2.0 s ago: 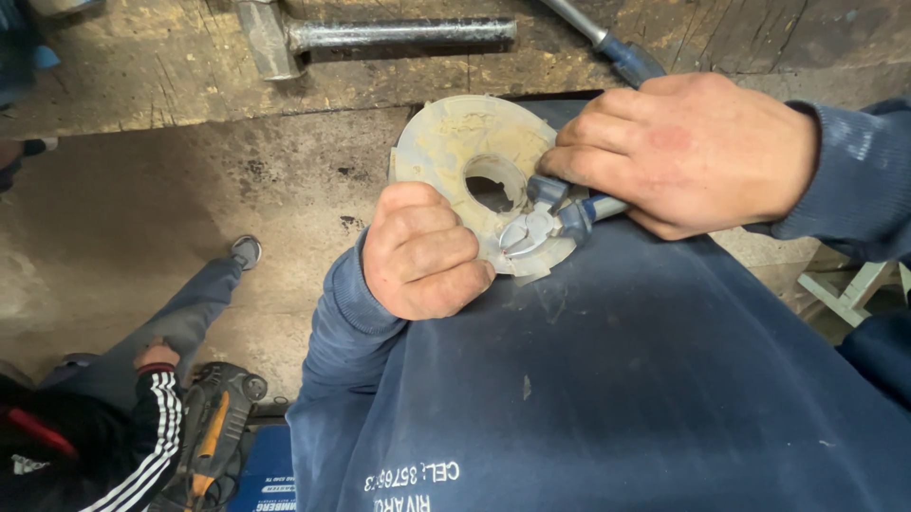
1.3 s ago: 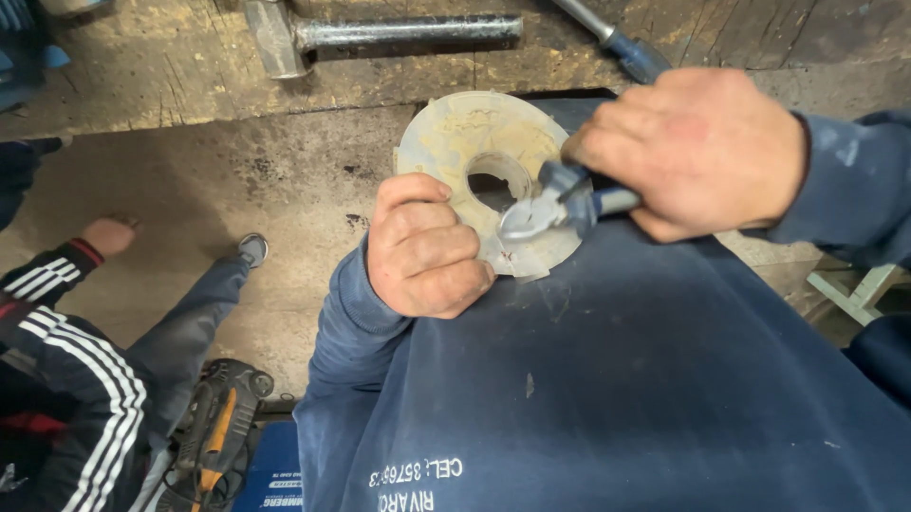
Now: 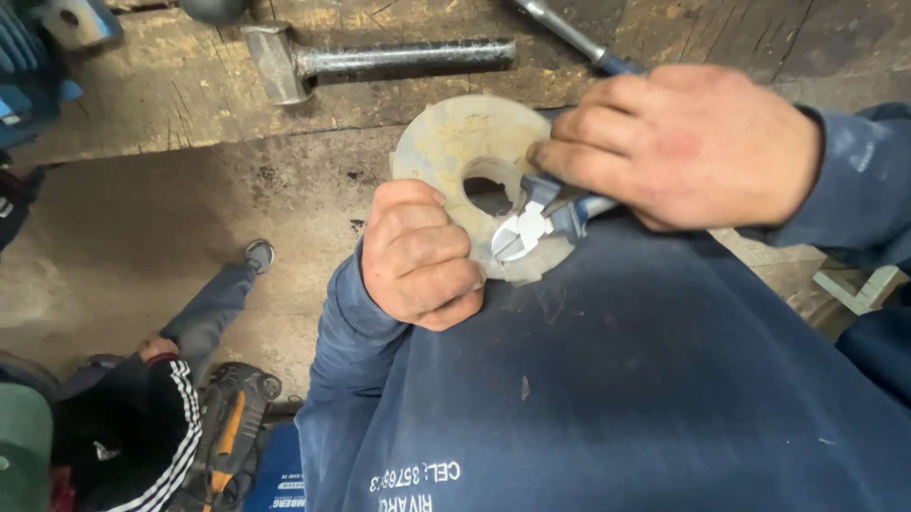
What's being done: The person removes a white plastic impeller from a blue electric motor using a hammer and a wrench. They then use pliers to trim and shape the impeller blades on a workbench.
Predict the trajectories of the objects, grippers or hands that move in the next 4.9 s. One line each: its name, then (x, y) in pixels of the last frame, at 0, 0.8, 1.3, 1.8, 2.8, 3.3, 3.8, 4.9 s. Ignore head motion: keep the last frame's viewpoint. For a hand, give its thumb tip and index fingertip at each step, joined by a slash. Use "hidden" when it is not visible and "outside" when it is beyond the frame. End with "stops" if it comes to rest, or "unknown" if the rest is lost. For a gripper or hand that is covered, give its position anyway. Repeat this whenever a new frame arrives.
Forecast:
white plastic impeller: (481, 182) (418, 122) (385, 71) (394, 78) (357, 108) (356, 132) (361, 139) (376, 138)
blue-handled cutting pliers: (558, 210) outside (472, 119) (456, 116) outside (507, 13) stops
left hand: (485, 273)/(476, 264) (382, 143)/(366, 129) (367, 120)/(355, 102) (385, 128)/(379, 110) (296, 88)/(314, 81) (304, 83)/(327, 92) (298, 128)/(330, 122) (389, 268)/(376, 228)
right hand: (603, 172)/(542, 141) (518, 52)/outside (514, 148)/(489, 108) (499, 145)/(468, 98) outside (364, 120)/(346, 46) (395, 87)/(397, 78) (443, 192)/(430, 204)

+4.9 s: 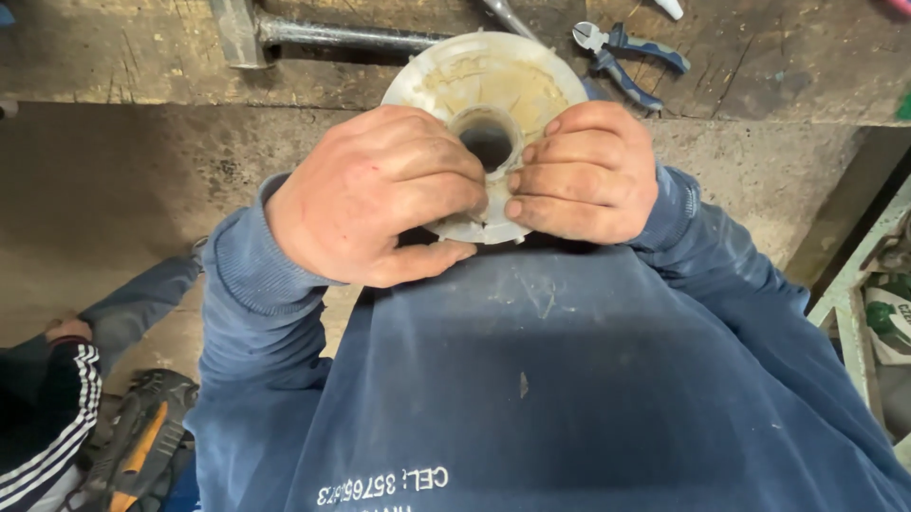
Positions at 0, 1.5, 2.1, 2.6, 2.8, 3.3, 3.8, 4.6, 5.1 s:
white plastic impeller: (487, 128) (487, 124) (466, 121) (450, 105) (447, 101) (459, 98) (451, 82) (473, 71) (447, 64)
blue-handled cutting pliers: (623, 60) (623, 60) (623, 60) (604, 53) (608, 55) (653, 69) (535, 148) (527, 155) (542, 155)
left hand: (458, 250)/(472, 205) (458, 212)/(462, 184) (454, 165)/(444, 95) (436, 121)/(429, 67) (430, 122)/(423, 67) (459, 160)/(428, 89) (481, 156)/(430, 83) (487, 170)/(451, 98) (450, 133)/(403, 61)
right hand: (519, 195)/(514, 199) (519, 194)/(500, 196) (520, 90)/(510, 73) (573, 102)/(614, 28) (598, 101)/(627, 34) (647, 86)/(656, 49) (561, 199)/(520, 171) (560, 214)/(528, 195) (581, 207)/(534, 180)

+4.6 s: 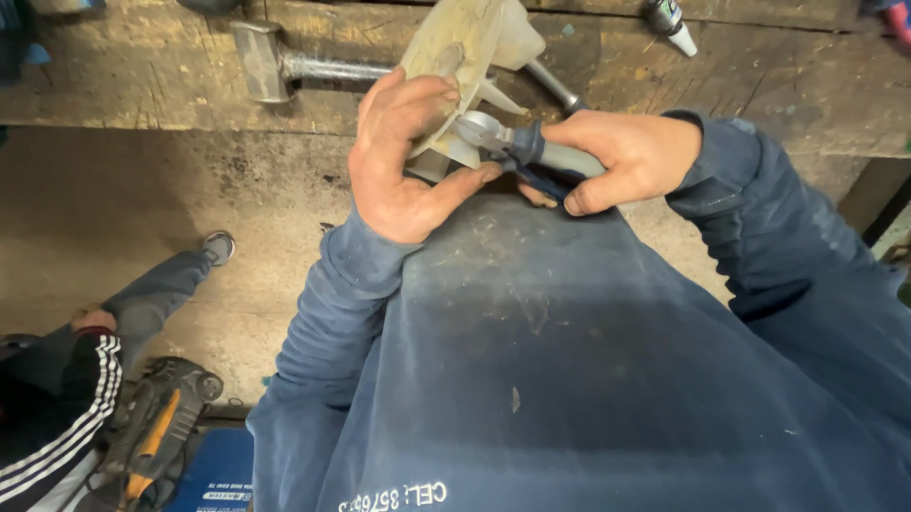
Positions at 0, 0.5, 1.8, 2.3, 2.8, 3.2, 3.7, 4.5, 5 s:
white plastic impeller: (467, 68) (441, 63) (515, 133) (516, 131) (514, 138) (516, 142) (517, 134) (452, 79) (428, 93)
blue-handled cutting pliers: (530, 151) (546, 150) (625, 9) stops
left hand: (489, 169)/(445, 98) (449, 134)/(398, 64) (505, 176)/(496, 105) (508, 178)/(494, 91) (503, 156)/(489, 111) (508, 167)/(504, 101) (505, 152)/(514, 53) (442, 115)/(401, 39) (393, 116)/(377, 42)
right hand: (567, 210)/(533, 192) (591, 201)/(540, 175) (534, 129)/(540, 104) (531, 132)/(538, 101) (528, 133)/(529, 115) (540, 147)/(553, 124) (533, 138)/(558, 119) (493, 128)/(492, 7) (477, 127)/(470, 19)

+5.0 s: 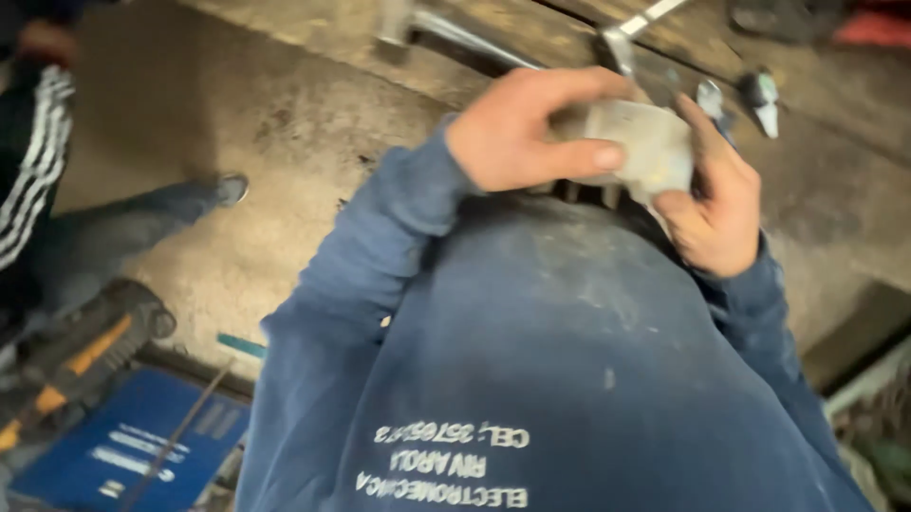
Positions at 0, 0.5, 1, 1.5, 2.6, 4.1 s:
white plastic impeller: (633, 149) (613, 152) (644, 147) (681, 136) (678, 189) (590, 133)
left hand: (614, 155)/(633, 89) (621, 107)/(608, 101) (634, 110)/(621, 111) (628, 154)/(651, 85) (645, 231)/(614, 148) outside
right hand: (655, 198)/(685, 109) (640, 197)/(673, 106) (677, 194)/(712, 103) (731, 192)/(752, 110) (730, 230)/(734, 132) (631, 165)/(647, 138)

